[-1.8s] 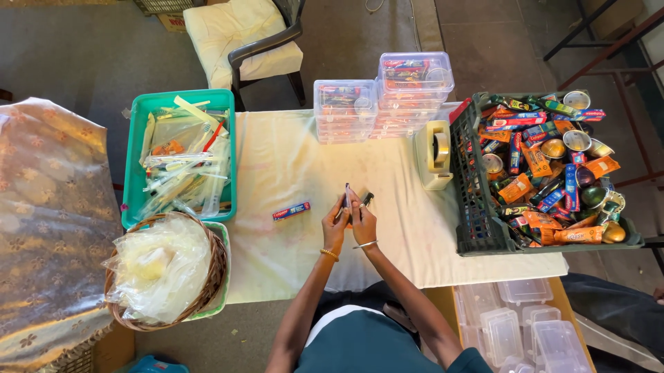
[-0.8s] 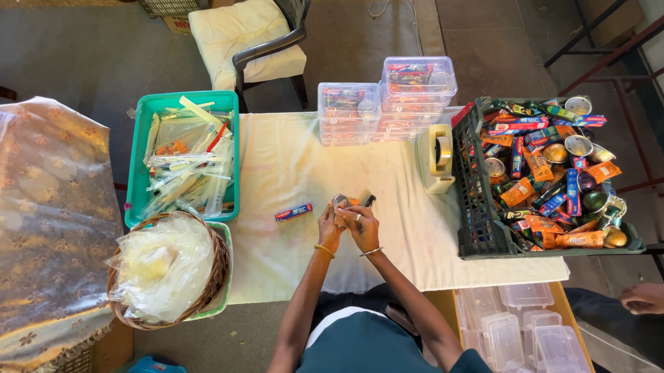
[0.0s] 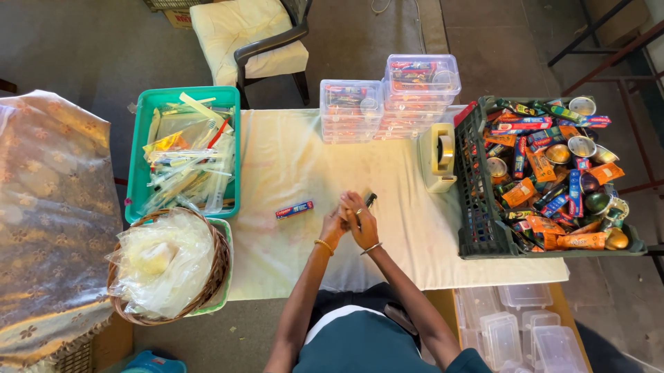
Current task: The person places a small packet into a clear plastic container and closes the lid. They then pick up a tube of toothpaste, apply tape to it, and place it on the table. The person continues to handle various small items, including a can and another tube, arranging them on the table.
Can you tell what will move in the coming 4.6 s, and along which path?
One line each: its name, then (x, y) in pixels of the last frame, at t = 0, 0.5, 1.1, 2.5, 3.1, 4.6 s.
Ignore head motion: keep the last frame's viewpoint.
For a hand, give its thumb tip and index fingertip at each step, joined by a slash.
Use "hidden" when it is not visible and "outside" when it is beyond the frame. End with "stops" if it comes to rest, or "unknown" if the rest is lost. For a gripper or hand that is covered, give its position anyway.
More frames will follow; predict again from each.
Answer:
small round foil-lidded cup: hidden hidden (358, 209) (355, 220) (339, 234) (284, 211)
small gray-brown wiping cloth: hidden hidden hidden hidden (352, 221) (339, 215)
left hand: (342, 203)/(350, 207) (346, 214)/(353, 211) (360, 213)/(360, 201) (357, 230)/(360, 213) (347, 245)/(336, 225) (305, 227)/(302, 211)
right hand: (349, 209)/(343, 197) (344, 215)/(338, 203) (371, 203)/(357, 194) (365, 198)/(344, 198) (341, 219)/(351, 229) (342, 227)/(345, 209)

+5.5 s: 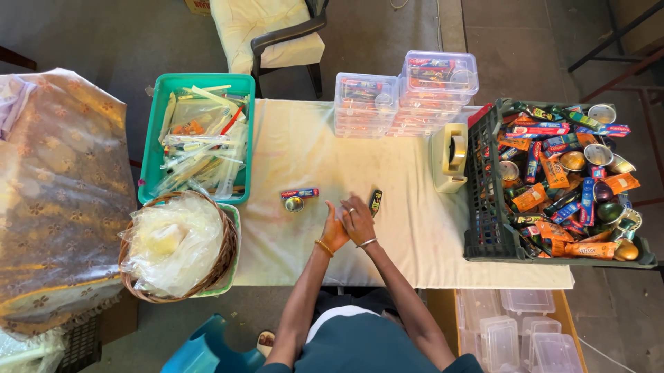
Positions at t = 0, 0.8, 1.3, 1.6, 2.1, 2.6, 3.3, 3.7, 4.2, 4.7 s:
small gray-brown wiping cloth: hidden (373, 201) (368, 201) (365, 202) (360, 202) (359, 201) (358, 201) (342, 200) (349, 193) (353, 194)
left hand: (325, 201)/(359, 203) (342, 198)/(352, 206) (326, 193)/(357, 192) (323, 193)/(356, 191) (348, 195)/(357, 210) (332, 192)/(359, 202) (348, 193)/(371, 203) (321, 190)/(354, 198) (330, 189)/(358, 196) (318, 187)/(351, 186)
right hand: (341, 212)/(339, 200) (377, 198)/(374, 200) (351, 205)/(349, 193) (345, 212)/(343, 196) (364, 195)/(362, 201) (348, 207)/(346, 193) (358, 198)/(354, 190) (353, 204)/(350, 197) (345, 206)/(344, 189) (351, 199)/(349, 187)

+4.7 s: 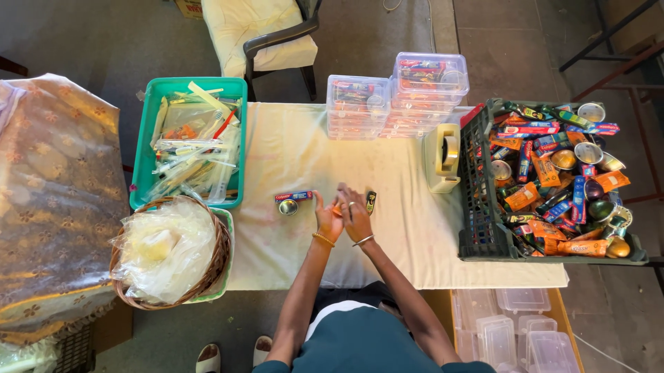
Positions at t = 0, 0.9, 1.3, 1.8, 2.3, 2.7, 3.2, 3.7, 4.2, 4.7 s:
small orange tube: (337, 210) (347, 192) (360, 200) (345, 191) (350, 210) (353, 189) (350, 213) (354, 217) (358, 213) (358, 198)
small gray-brown wiping cloth: (347, 197) (355, 198) hidden hidden hidden hidden (361, 192) (368, 198) (378, 195) (365, 202)
left hand: (312, 191)/(345, 189) (338, 194)/(342, 192) (358, 205)/(362, 201) (340, 194)/(330, 182) (345, 199)/(357, 201) (330, 188)/(354, 183) (353, 197)/(361, 203) (364, 218)/(366, 210) (358, 212)/(360, 206) (355, 204)/(351, 196)
right hand: (345, 202)/(343, 190) (354, 207)/(349, 196) (369, 192)/(377, 176) (353, 208)/(358, 190) (357, 200)/(367, 181) (347, 204)/(351, 185) (355, 199)/(366, 180) (366, 195)/(369, 202) (382, 192)/(377, 198) (370, 200)/(360, 196)

